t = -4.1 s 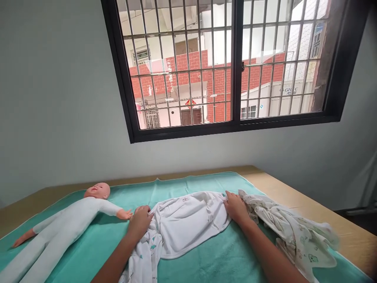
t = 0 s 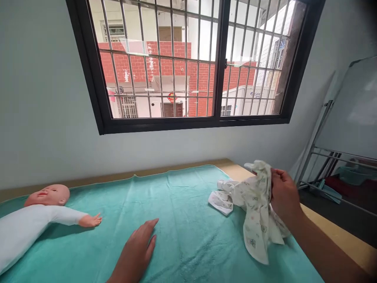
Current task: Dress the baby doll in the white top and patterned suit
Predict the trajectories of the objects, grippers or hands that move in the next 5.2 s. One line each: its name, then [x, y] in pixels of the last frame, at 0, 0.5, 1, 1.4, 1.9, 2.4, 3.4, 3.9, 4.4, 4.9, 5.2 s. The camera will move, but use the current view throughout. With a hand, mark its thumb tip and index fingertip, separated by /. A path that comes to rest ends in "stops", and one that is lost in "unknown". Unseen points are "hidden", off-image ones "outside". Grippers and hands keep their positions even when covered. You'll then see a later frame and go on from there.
white baby top with small prints: [258, 206] [234, 210] [146, 205] [116, 194] [135, 227] [144, 236] [141, 243] [145, 238] [149, 243] [146, 245] [148, 242]
left hand: [153, 236]/[158, 222] [169, 232]/[170, 223] [116, 196]/[121, 196] [56, 203]/[63, 198] [61, 202]/[63, 197] [100, 231]/[95, 237] [151, 273]/[157, 264] [150, 267]/[150, 276] [120, 236]/[123, 240] [97, 240]/[89, 252] [97, 219]/[89, 230]
right hand: [269, 171]/[266, 172] [222, 150]/[216, 146] [160, 105]/[149, 107] [188, 139]/[186, 144] [193, 162]/[194, 163] [193, 189]/[195, 188] [170, 217]/[160, 221] [174, 198]/[171, 199] [191, 189]/[190, 187] [195, 186]/[196, 188] [206, 178]/[208, 180]

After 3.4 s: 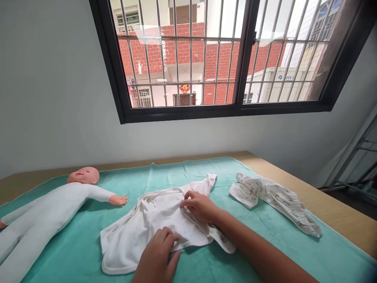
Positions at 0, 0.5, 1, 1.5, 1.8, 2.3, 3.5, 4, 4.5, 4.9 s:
white baby top with small prints: [165, 224] [169, 223] [171, 227] [168, 227] [168, 225] [177, 210] [180, 214] [180, 210] [182, 212] [185, 215]
left hand: [175, 252]/[181, 245] [175, 247]/[176, 254] [147, 215]/[149, 219] [127, 216]/[120, 225] [126, 198]/[119, 207] [140, 198]/[139, 198] [154, 245]/[153, 250] [192, 239]/[194, 236] [199, 245]/[202, 246] [132, 202]/[135, 197]
right hand: [191, 204]/[181, 207] [194, 187]/[191, 187] [211, 180]/[209, 178] [215, 177]/[216, 179] [228, 169]/[228, 172] [221, 170]/[219, 169] [206, 187]/[203, 185] [218, 210]/[224, 208] [237, 202]/[240, 206] [237, 193]/[242, 199]

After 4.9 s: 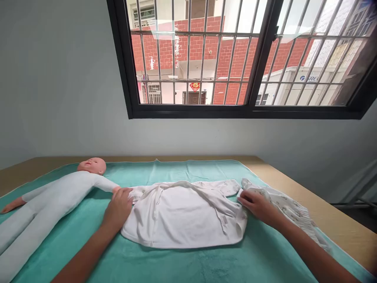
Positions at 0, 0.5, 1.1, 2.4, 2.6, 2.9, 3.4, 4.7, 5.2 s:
left hand: [133, 196]/[136, 192] [130, 185]/[128, 188] [133, 184]/[133, 182] unknown
right hand: [239, 199]/[244, 206] [214, 182]/[212, 184] [217, 165]/[215, 164] unknown

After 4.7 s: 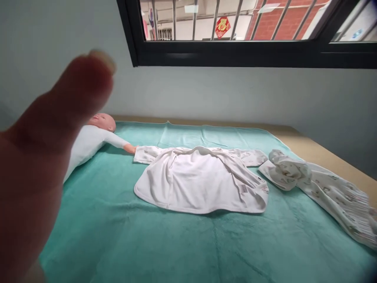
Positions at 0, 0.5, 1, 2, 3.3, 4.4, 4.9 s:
baby doll with white cloth body: [82, 148] [82, 148] [82, 148] [82, 148] [82, 148] [165, 141] [209, 157]

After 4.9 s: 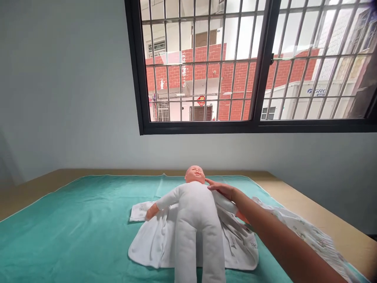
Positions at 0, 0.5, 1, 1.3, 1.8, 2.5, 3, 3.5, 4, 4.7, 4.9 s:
baby doll with white cloth body: [197, 208] [193, 212] [193, 212] [192, 210] [195, 214] [198, 214] [187, 219] [172, 220] stops
white baby top with small prints: [171, 236] [171, 236] [165, 232] [161, 234] [163, 227] [168, 232] [161, 222] [147, 225] [148, 219] [158, 208] [164, 210]
right hand: [210, 189]/[203, 181] [205, 189]/[205, 183] [170, 208]/[168, 191] [157, 209]/[159, 202] [159, 204]/[163, 204] [169, 207]/[168, 202] [177, 197]/[174, 199] [177, 192]/[175, 192] [195, 216]/[190, 199] [187, 212]/[184, 199] [195, 209]/[189, 198]

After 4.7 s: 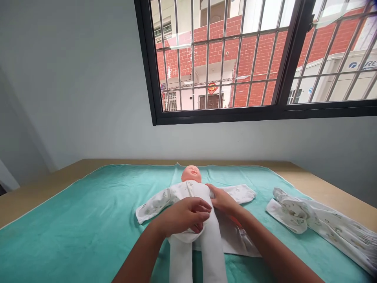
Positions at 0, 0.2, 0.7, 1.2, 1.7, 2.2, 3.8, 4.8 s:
baby doll with white cloth body: [197, 208] [198, 210] [198, 210] [198, 210] [201, 210] [190, 210] [190, 213] [193, 210]
white baby top with small prints: [186, 197] [194, 199] [194, 199] [194, 199] [251, 235] [269, 237] [229, 211] [216, 218]
left hand: [210, 211]/[212, 208] [198, 207]/[206, 208] [191, 222]/[193, 228] [184, 246]/[185, 254] [234, 218]/[235, 219] [237, 198]/[234, 200] [207, 185]/[207, 187] [191, 190]/[193, 189]
right hand: [206, 201]/[202, 188] [215, 198]/[208, 188] [229, 185]/[226, 182] [228, 186]/[225, 184] [237, 204]/[241, 209] [239, 198]/[241, 205] [228, 240]/[219, 232] [205, 264]/[200, 273]

